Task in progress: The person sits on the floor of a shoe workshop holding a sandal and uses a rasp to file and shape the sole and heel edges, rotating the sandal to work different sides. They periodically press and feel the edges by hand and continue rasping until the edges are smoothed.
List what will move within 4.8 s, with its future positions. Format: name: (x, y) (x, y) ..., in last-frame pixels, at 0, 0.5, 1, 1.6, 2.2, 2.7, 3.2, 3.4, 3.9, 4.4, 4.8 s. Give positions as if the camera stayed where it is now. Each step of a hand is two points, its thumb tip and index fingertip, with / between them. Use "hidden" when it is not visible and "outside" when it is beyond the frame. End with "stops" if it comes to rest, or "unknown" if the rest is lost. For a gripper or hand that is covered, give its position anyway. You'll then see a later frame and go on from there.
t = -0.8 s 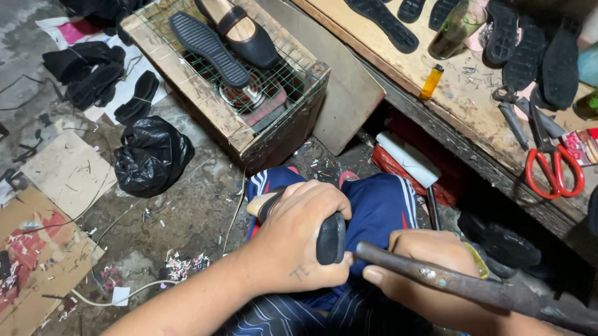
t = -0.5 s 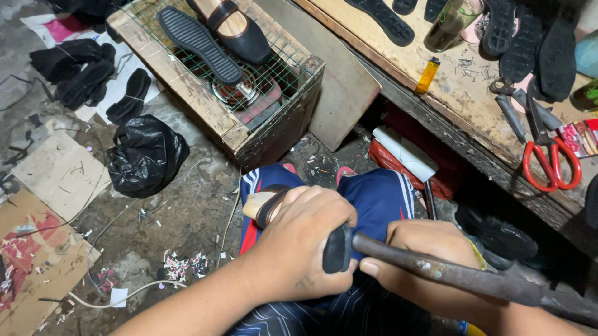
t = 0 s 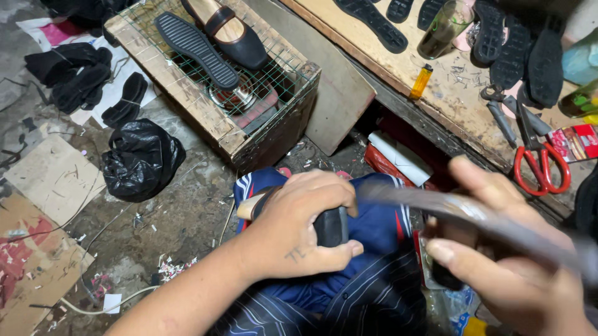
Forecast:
black strap sandal on a wooden last: (304, 217) (309, 226) (306, 226) (303, 223) (304, 224) (309, 227) (304, 231) (304, 228) (302, 215) (302, 213) (299, 210)
rusty metal rasp tool: (467, 215) (454, 273) (450, 275) (438, 295) (434, 300) (461, 259) (455, 259) (450, 262) (448, 246) (439, 271) (451, 247)
left hand: (358, 255)/(347, 218) (360, 270)/(357, 236) (356, 268)/(355, 239) (355, 262)/(354, 237) (366, 270)/(353, 238) (359, 266)/(353, 226) (359, 279)/(354, 242) (358, 273)/(352, 240) (354, 252)/(349, 218) (355, 249)/(350, 218) (351, 242)/(343, 209)
right hand: (432, 248)/(435, 181) (399, 282)/(392, 239) (390, 278)/(382, 242) (375, 276)/(360, 244) (382, 274)/(370, 254) (389, 264)/(382, 229) (389, 275)/(379, 245) (380, 273)/(371, 249) (383, 250)/(377, 216) (374, 256)/(373, 222) (388, 250)/(387, 217)

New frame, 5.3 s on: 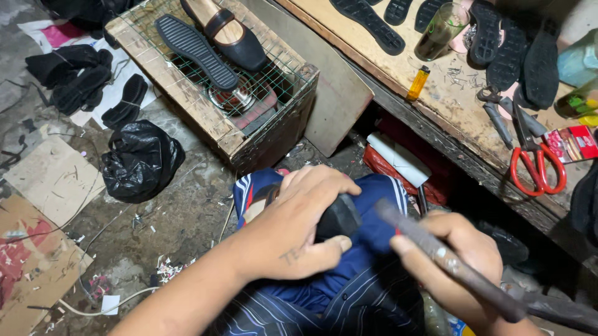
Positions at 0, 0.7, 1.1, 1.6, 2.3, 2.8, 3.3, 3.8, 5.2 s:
black strap sandal on a wooden last: (310, 213) (308, 223) (318, 237) (288, 258) (316, 252) (305, 223) (306, 215) (305, 223) (270, 220)
rusty metal rasp tool: (448, 261) (385, 287) hidden hidden hidden hidden hidden hidden hidden
left hand: (345, 246)/(348, 197) (344, 249)/(330, 206) (345, 265)/(339, 218) (301, 221)/(315, 189) (353, 284)/(319, 198) (332, 250)/(340, 202) (332, 247)/(349, 197) (338, 249)/(345, 207) (274, 248)/(259, 203)
right hand: (396, 249)/(411, 228) (375, 292)/(392, 260) (344, 289)/(361, 231) (340, 227)/(331, 226) (356, 227)/(347, 230) (355, 233)/(349, 227) (368, 229)/(359, 225) (364, 246)/(357, 236) (296, 249)/(278, 174)

